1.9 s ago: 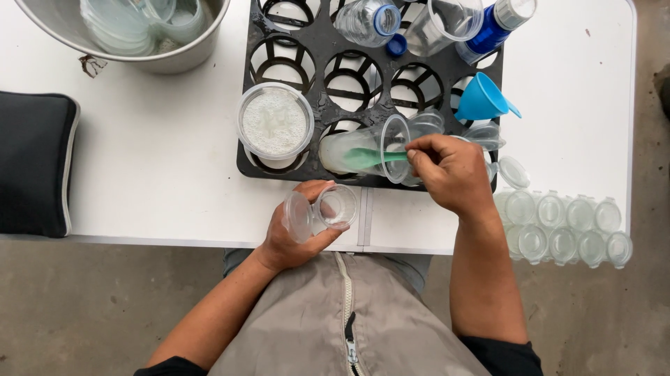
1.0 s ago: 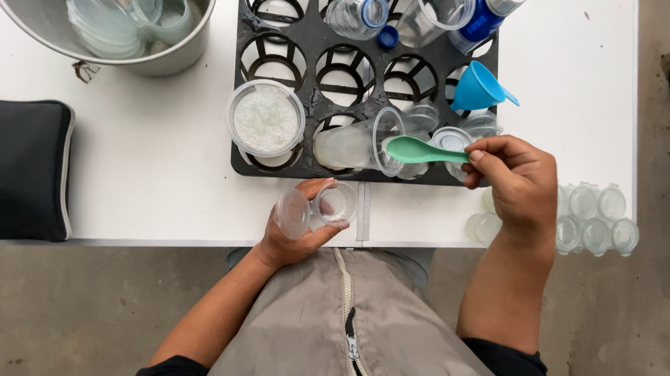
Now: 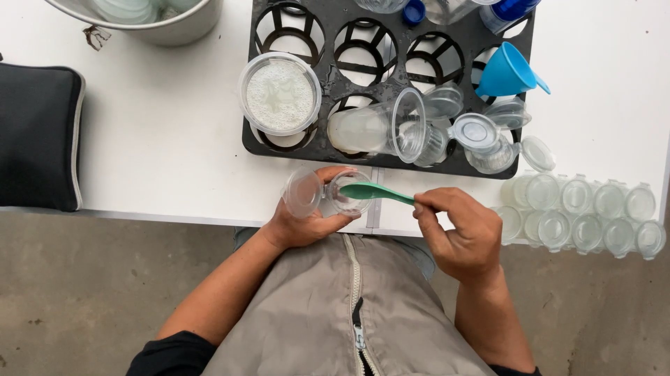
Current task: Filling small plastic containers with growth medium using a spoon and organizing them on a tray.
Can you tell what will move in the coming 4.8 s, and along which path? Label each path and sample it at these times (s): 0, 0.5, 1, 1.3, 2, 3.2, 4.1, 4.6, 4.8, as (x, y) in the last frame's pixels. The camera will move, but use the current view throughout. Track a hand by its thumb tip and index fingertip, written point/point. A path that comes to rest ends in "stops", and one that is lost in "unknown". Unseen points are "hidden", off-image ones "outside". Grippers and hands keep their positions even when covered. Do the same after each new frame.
green plastic spoon: (375, 191) (377, 194) (384, 191) (383, 188) (446, 145) (390, 139) (430, 173) (383, 194) (379, 191)
right hand: (418, 202)/(415, 199) (417, 211)/(418, 212) (424, 210)/(425, 210) (424, 207)/(423, 209) (492, 168)/(489, 164) (435, 141)/(429, 140) (483, 178)/(475, 176) (430, 199)/(424, 199) (427, 197)/(419, 198)

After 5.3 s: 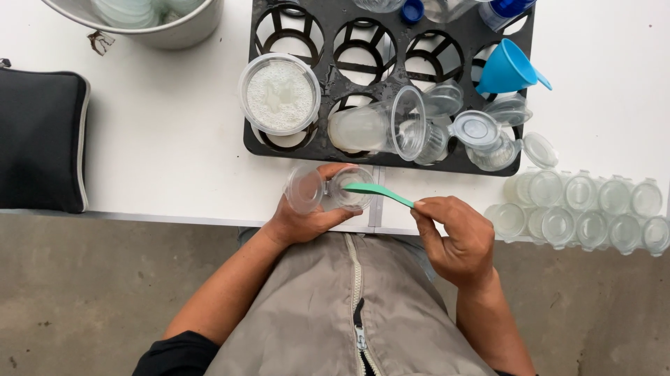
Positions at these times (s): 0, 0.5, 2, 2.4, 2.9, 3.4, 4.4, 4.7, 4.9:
green plastic spoon: (378, 189) (382, 193) (422, 180) (425, 132) (396, 130) (386, 136) (421, 177) (388, 191) (380, 190)
right hand: (419, 209)/(415, 207) (422, 212)/(421, 212) (461, 202)/(468, 197) (465, 147)/(464, 147) (440, 134)/(432, 136) (427, 137)/(420, 141) (471, 183)/(468, 180) (434, 195)/(429, 195) (426, 195)/(420, 198)

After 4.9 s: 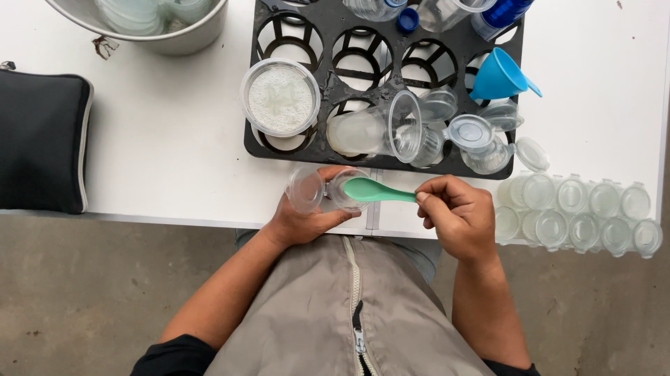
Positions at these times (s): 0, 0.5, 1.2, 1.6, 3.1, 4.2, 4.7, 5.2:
green plastic spoon: (379, 191) (376, 189) (382, 192) (384, 191) (394, 140) (381, 131) stops
right hand: (424, 195)/(418, 198) (421, 197)/(415, 197) (420, 212)/(421, 211) (419, 212)/(422, 211) (428, 151)/(429, 152) unknown

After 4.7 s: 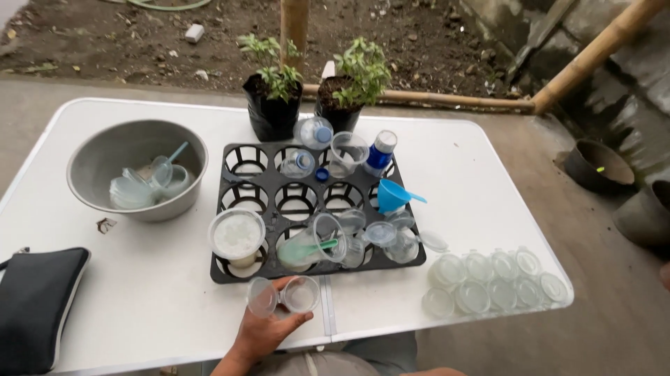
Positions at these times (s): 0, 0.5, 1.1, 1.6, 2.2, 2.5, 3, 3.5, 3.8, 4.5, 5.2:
green plastic spoon: (316, 248) (316, 248) (311, 249) (313, 247) (320, 249) (325, 250) (362, 254) (322, 288) (319, 291) (320, 296) (326, 291)

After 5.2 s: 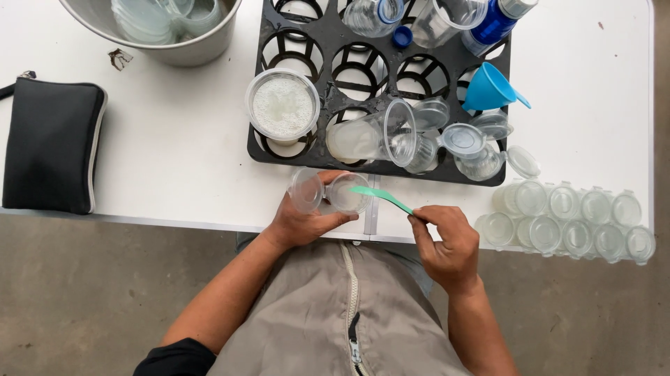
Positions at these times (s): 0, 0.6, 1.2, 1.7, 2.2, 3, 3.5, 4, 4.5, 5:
green plastic spoon: (381, 193) (381, 198) (380, 194) (424, 147) (383, 142) (413, 143) (422, 178) (379, 197) stops
right hand: (413, 215)/(415, 214) (410, 219)/(413, 218) (411, 219)/(413, 216) (465, 166)/(462, 165) (422, 142)/(415, 144) (459, 150)/(453, 148) (473, 181)/(466, 180) (424, 198)/(417, 201) (417, 202)/(411, 203) (415, 214)/(412, 211)

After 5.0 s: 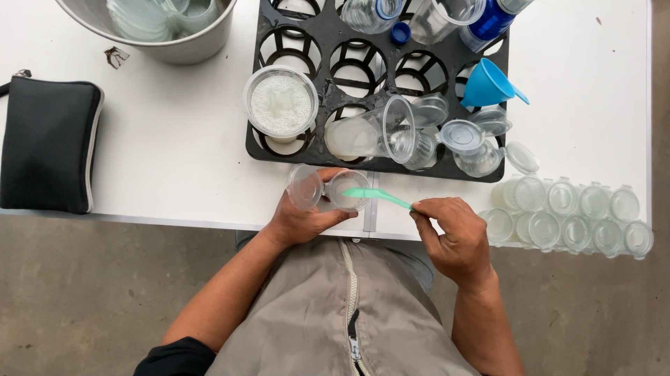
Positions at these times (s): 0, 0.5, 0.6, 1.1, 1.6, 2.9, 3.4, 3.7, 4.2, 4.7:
green plastic spoon: (377, 193) (380, 192) (384, 190) (382, 190) (378, 190) (392, 138) (382, 141) (379, 145) (405, 142) (428, 159)
right hand: (416, 210)/(414, 208) (415, 208)/(416, 207) (419, 208)/(421, 205) (416, 208)/(419, 206) (410, 207)/(412, 206) (432, 139)/(424, 143) (423, 138)/(414, 142) (422, 144)/(411, 145) (448, 148)/(442, 147) (476, 168)/(467, 168)

